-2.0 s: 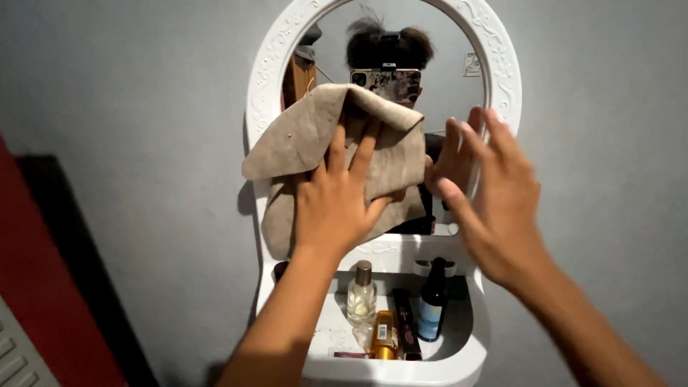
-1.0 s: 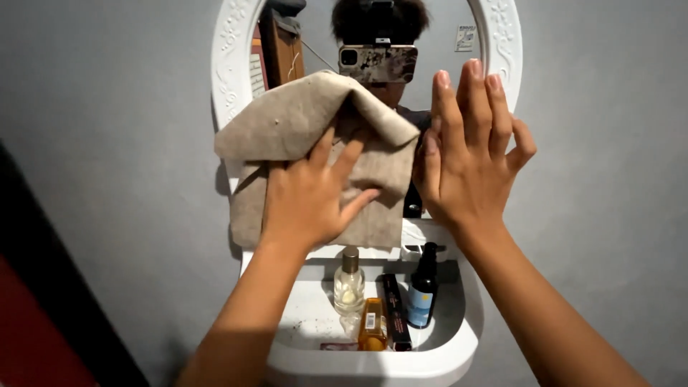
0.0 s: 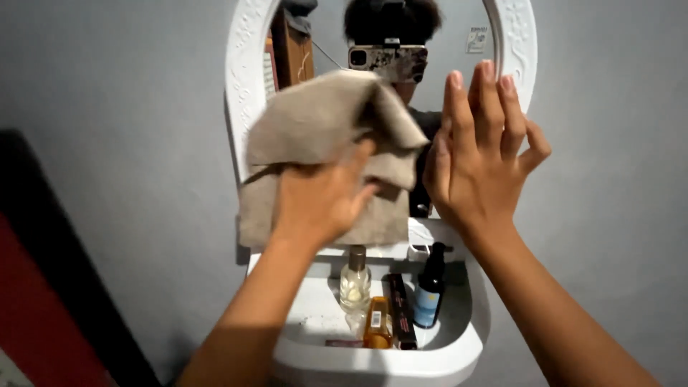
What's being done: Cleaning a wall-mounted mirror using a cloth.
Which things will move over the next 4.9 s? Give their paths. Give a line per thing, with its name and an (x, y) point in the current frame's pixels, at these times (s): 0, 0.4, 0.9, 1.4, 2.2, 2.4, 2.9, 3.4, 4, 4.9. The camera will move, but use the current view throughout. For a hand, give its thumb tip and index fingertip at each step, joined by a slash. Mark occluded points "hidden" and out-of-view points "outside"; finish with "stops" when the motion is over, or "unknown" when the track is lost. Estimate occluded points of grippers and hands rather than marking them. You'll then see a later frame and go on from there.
beige cloth: (328, 159) (338, 124) (356, 138) (349, 144) (327, 154) (327, 159) (323, 155) (287, 165) (276, 168) (272, 174)
dark spray bottle with blue label: (429, 289) (429, 289) (429, 289) (429, 289) (454, 298) (465, 306) (480, 141) (463, 118) (471, 113) (424, 320)
left hand: (382, 186)/(369, 136) (401, 143)/(369, 97) (416, 158)/(390, 107) (408, 168)/(373, 118) (375, 185)/(377, 141) (374, 186)/(376, 142) (373, 185)/(374, 137) (335, 183)/(315, 131) (318, 183)/(284, 155) (325, 193)/(299, 141)
right hand: (447, 136)/(460, 79) (447, 135)/(460, 84) (447, 143)/(465, 87) (479, 158)/(501, 91) (446, 294)/(464, 269) (464, 275)/(463, 223) (449, 132)/(477, 70) (444, 116)/(468, 64) (452, 124)/(480, 63) (394, 331)/(426, 284)

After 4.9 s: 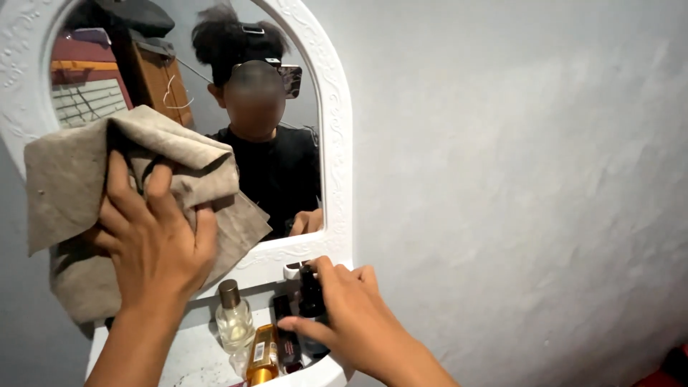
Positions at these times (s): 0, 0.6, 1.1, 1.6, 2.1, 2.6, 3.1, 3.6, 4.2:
beige cloth: (138, 204) (139, 200) (153, 154) (185, 155) (255, 161) (150, 122) (192, 176) (148, 169) (177, 194)
left hand: (204, 214)/(163, 167) (205, 208)/(164, 162) (218, 168)/(190, 119) (261, 183)/(248, 129) (288, 208)/(300, 148) (220, 140)/(138, 101) (275, 198)/(229, 170) (238, 174)/(170, 150) (247, 188)/(197, 168)
right hand: (285, 329)/(312, 280) (304, 183)/(320, 137) (280, 186)/(274, 126) (312, 154)/(319, 100) (307, 177)/(351, 118) (298, 175)/(323, 107) (298, 174)/(322, 106) (303, 171)/(322, 107) (319, 169)/(334, 110)

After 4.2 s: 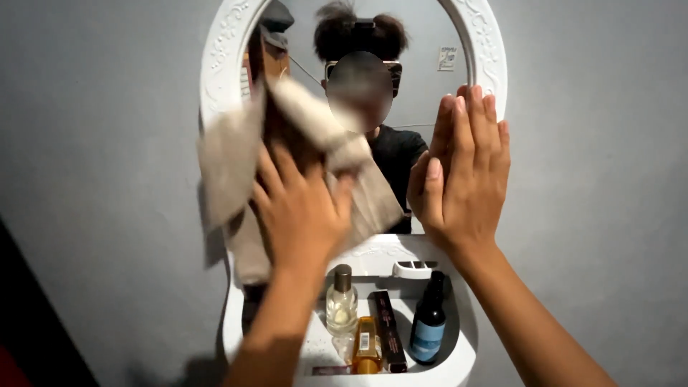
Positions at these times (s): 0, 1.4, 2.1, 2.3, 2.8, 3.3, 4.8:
beige cloth: (296, 172) (274, 158) (296, 166) (298, 122) (306, 165) (371, 176) (319, 104)
left hand: (356, 174)/(314, 151) (329, 218)/(306, 138) (369, 217)/(336, 137) (370, 165)/(319, 88) (358, 187)/(319, 147) (395, 195)/(370, 135) (408, 136)/(340, 63)
right hand: (436, 160)/(463, 102) (459, 157)/(479, 106) (464, 158)/(486, 108) (459, 158)/(483, 106) (457, 160)/(479, 107) (442, 172)/(474, 111) (425, 180)/(478, 103)

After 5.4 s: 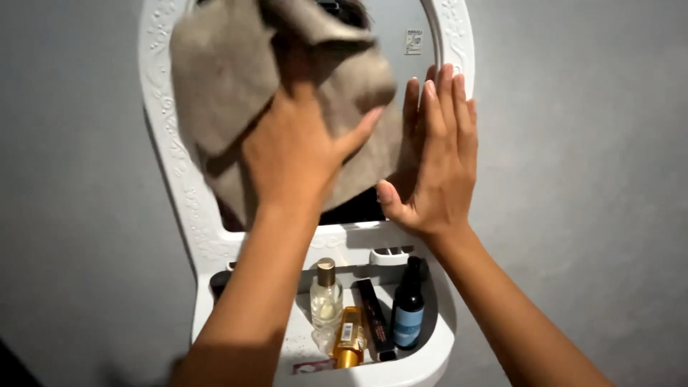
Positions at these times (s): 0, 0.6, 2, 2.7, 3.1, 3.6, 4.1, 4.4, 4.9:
beige cloth: (285, 102) (303, 115) (268, 31) (293, 21) (273, 38) (184, 8) (304, 90) (220, 19) (252, 122)
left hand: (379, 118)/(303, 56) (314, 128)/(292, 84) (249, 150)/(245, 150) (253, 142)/(229, 116) (242, 149)/(174, 99) (246, 154)/(213, 110) (248, 149)/(209, 109) (252, 154)/(194, 92) (254, 139)/(196, 69)
right hand: (377, 176)/(434, 87) (387, 146)/(380, 107) (256, 81)/(270, 61) (274, 81)/(294, 58) (262, 97)/(274, 75) (179, 60)/(169, 16) (302, 139)/(309, 71) (217, 104)/(200, 20) (296, 121)/(261, 73)

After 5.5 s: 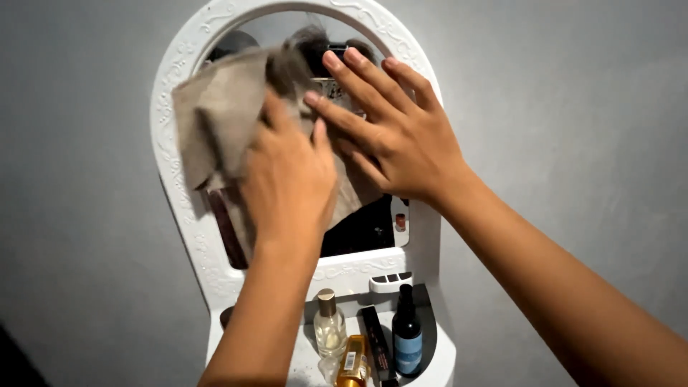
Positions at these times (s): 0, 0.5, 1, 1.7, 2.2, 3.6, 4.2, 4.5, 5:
beige cloth: (269, 134) (269, 125) (287, 142) (263, 163) (269, 162) (298, 170) (304, 167) (284, 180) (265, 202)
left hand: (321, 125)/(272, 93) (334, 128)/(299, 111) (332, 166)/(314, 133) (304, 187)/(292, 155) (316, 178)/(312, 151) (335, 183)/(312, 145) (351, 201)/(316, 154) (332, 216)/(310, 200) (312, 257)/(277, 193)
right hand: (342, 140)/(310, 93) (378, 124)/(376, 55) (379, 119)/(384, 58) (386, 119)/(393, 61) (386, 125)/(392, 69) (386, 132)/(407, 77) (394, 137)/(401, 82) (394, 132)/(407, 79) (395, 132)/(411, 80)

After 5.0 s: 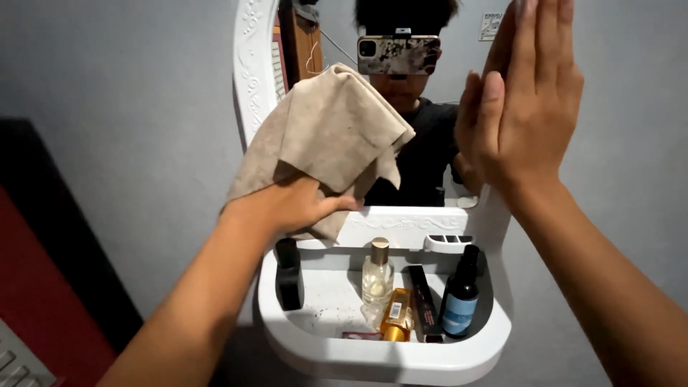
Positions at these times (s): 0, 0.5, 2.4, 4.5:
beige cloth: (323, 145) (374, 138) (381, 364) hidden
left hand: (365, 210)/(334, 138) (419, 192)/(397, 149) (405, 386)/(386, 346) unknown

